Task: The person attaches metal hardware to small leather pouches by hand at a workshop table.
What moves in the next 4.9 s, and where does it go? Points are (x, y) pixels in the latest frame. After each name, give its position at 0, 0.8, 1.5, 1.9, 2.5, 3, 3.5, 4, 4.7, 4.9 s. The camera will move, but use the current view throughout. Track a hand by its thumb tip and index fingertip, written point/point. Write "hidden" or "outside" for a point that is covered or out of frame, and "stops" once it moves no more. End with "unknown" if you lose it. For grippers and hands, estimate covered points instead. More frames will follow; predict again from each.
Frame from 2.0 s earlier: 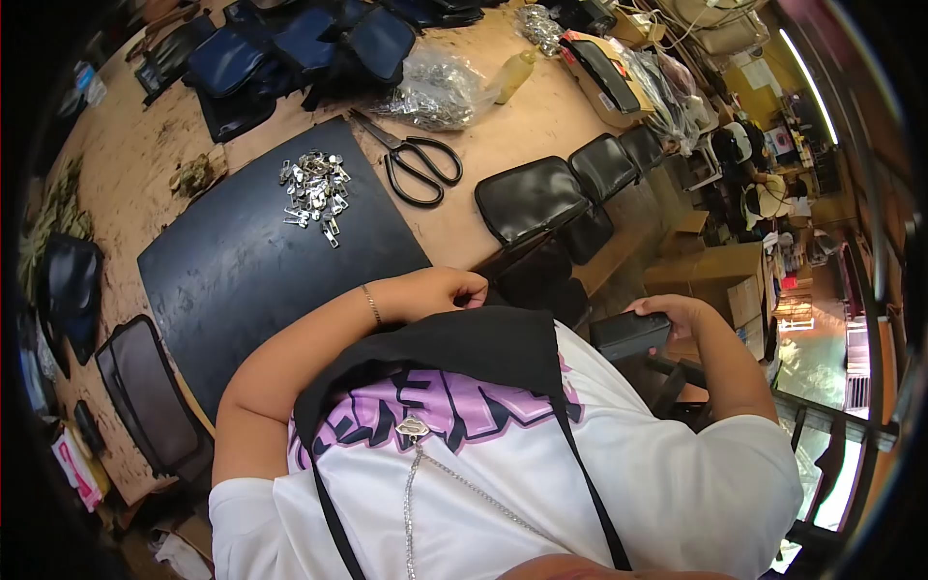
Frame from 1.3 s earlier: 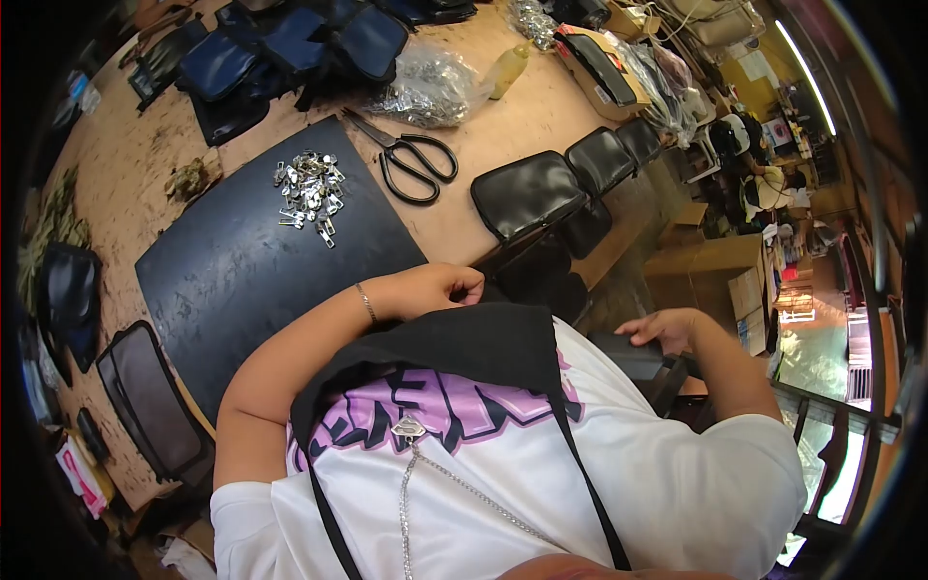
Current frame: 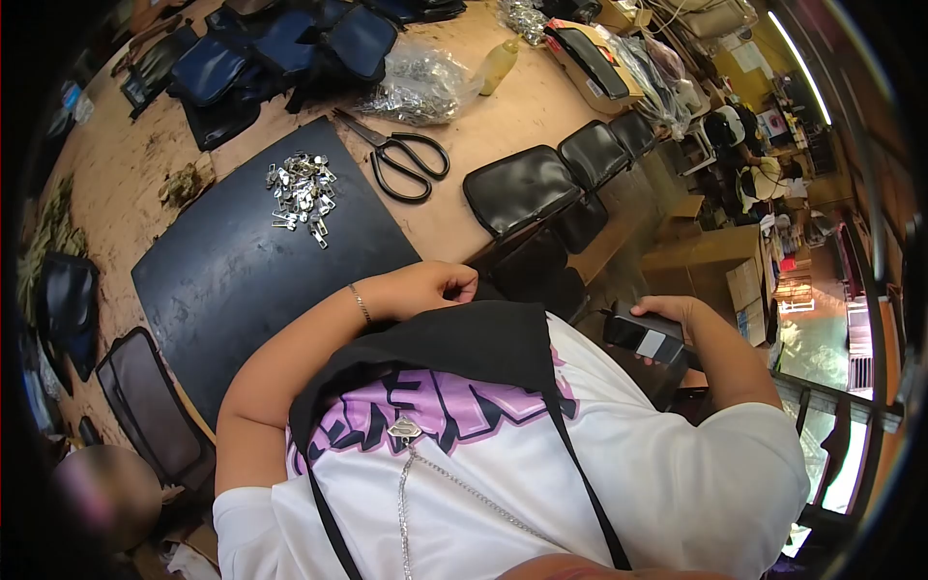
left hand: (471, 317)/(456, 308) (474, 316)/(457, 308) (472, 317)/(454, 306) (473, 318)/(455, 306) (470, 313)/(454, 305) (474, 315)/(455, 306) (476, 316)/(457, 307) (554, 332)/(560, 325) (564, 326)/(559, 320) (560, 327)/(554, 320)
right hand: (632, 311)/(628, 340) (628, 301)/(616, 338) (625, 295)/(614, 328) (620, 297)/(609, 335) (606, 321)/(603, 335) (567, 355)/(552, 332) (577, 349)/(561, 330) (585, 360)/(571, 341) (599, 360)/(584, 352) (590, 358)/(576, 336)

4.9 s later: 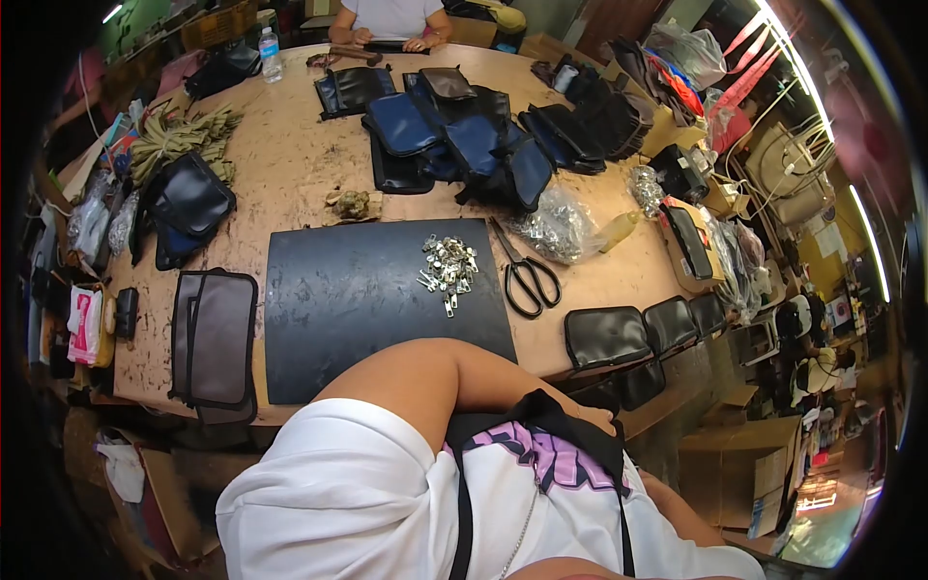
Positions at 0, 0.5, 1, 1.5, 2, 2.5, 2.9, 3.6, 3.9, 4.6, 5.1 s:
left hand: (599, 452)/(596, 447) (608, 472)/(609, 466) (610, 477)/(614, 470) (610, 480)/(618, 473) (605, 477)/(616, 466) (602, 474)/(610, 463) (599, 470)/(606, 457) stops
right hand: (615, 483)/(608, 465) (610, 471)/(611, 453) (597, 450)/(606, 431) (598, 445)/(602, 433) (598, 441)/(602, 432) stops

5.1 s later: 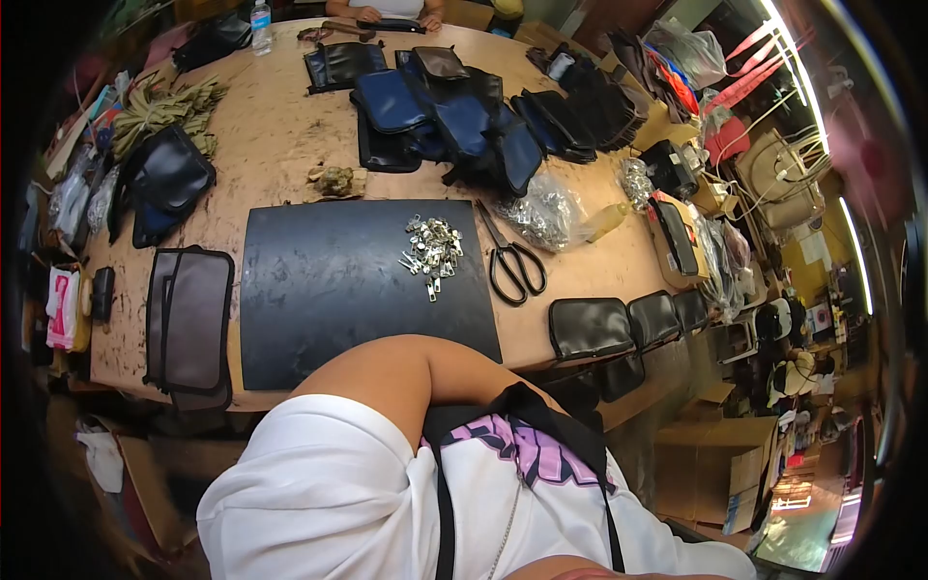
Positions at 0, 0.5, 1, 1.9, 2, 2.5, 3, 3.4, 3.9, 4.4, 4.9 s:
left hand: (583, 458)/(585, 449) (582, 460)/(585, 451) (579, 455)/(582, 448) (562, 438)/(559, 435) (561, 436)/(564, 431) (589, 434)/(594, 423) (571, 449)/(566, 437) (577, 444)/(573, 437) (570, 440)/(568, 430) stops
right hand: (576, 429)/(576, 424) (575, 430)/(574, 426) (574, 432)/(573, 429) (573, 435)/(570, 433) (572, 436)/(569, 434) (570, 443)/(565, 451) (587, 436)/(582, 445) (580, 449)/(576, 450) stops

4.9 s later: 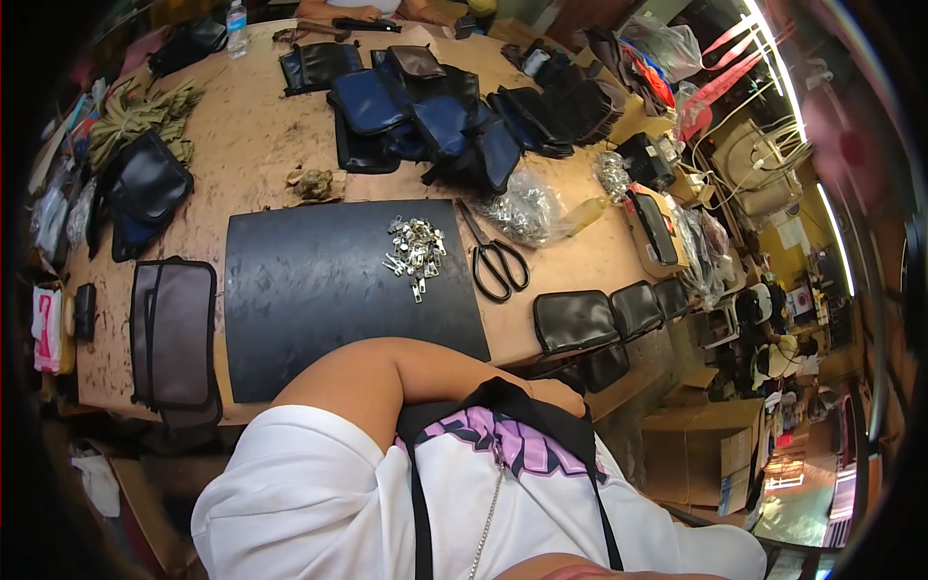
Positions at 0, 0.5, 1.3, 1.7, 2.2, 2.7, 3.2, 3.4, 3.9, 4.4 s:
left hand: (565, 426)/(564, 420) (579, 433)/(582, 421) (518, 367)/(517, 361) (390, 401)/(386, 394) (372, 455)/(367, 435) (397, 413)/(391, 402) (420, 328)/(411, 323) (398, 321)/(392, 316) (288, 206)/(282, 206) (107, 224)/(103, 217)
right hand: (572, 438)/(569, 436) (573, 439)/(570, 435) (537, 419)/(525, 424) (554, 474)/(544, 481) (567, 460)/(560, 460) (542, 491)/(534, 486) (529, 281)/(522, 282) (527, 238)/(516, 218) (740, 450)/(730, 466) (434, 305)/(431, 298)

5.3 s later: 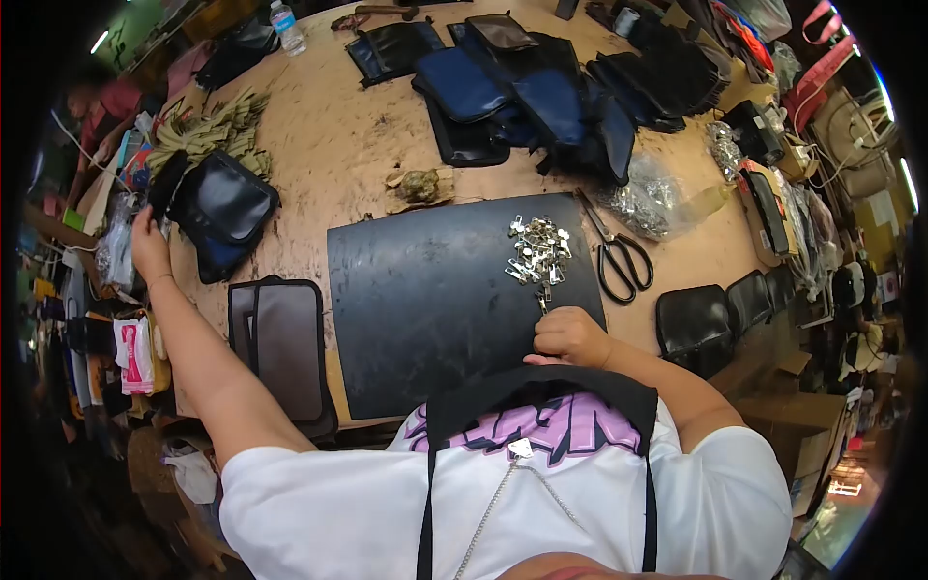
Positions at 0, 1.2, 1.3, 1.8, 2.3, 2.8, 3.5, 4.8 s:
black and navy leather zip pouch: (167, 186) (632, 425) (630, 432) (574, 383) (557, 389) (623, 452) (635, 459) (495, 411)
silver metal zipper slider: hidden hidden hidden (551, 306) (553, 262) (581, 255) (578, 256) (450, 224)
left hand: (150, 222)/(149, 209) (475, 291)/(463, 280) (473, 291)/(456, 289) (479, 246)/(486, 232) (491, 216)/(496, 215) (563, 257)/(566, 234) (572, 268)/(558, 248) (436, 221)/(444, 204)
right hand: (527, 362)/(554, 349) (603, 343)/(593, 316) (601, 346)/(594, 321) (554, 316)/(546, 291) (564, 267)/(560, 258) (586, 267)/(585, 253) (594, 262)/(587, 249) (475, 245)/(469, 236)

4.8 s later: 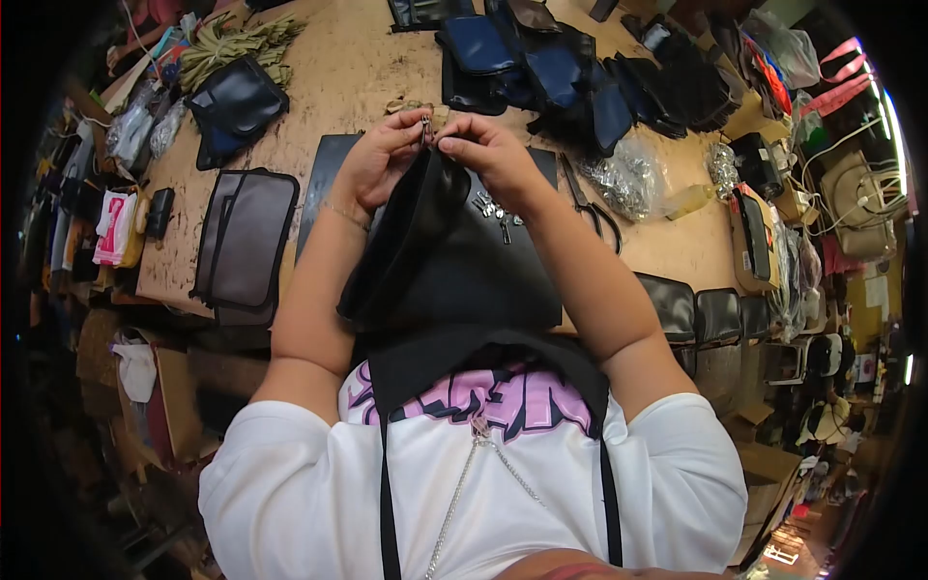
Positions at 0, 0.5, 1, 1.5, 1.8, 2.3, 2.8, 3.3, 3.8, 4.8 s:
black and navy leather zip pouch: (405, 235) (446, 256) (464, 256) (471, 259) (474, 259) (475, 261) stops
silver metal zipper slider: (426, 128) (465, 163) (456, 156) (470, 161) (471, 166) (475, 173) (483, 174) stops
left hand: (416, 126)/(428, 114) (447, 164)/(460, 151) (445, 155)/(451, 143) (459, 158)/(465, 146) (466, 162)/(468, 150) (468, 167)/(471, 156) (473, 169)/(479, 156) (480, 165)/(481, 151) stops
right hand: (443, 144)/(440, 139) (484, 140)/(473, 135) (470, 167)/(467, 156) (481, 164)/(478, 158) (477, 164)/(479, 159) (483, 172)/(486, 166) (488, 169)/(503, 154) (493, 173)/(510, 152) (491, 177)/(504, 155) (497, 169)/(505, 150)

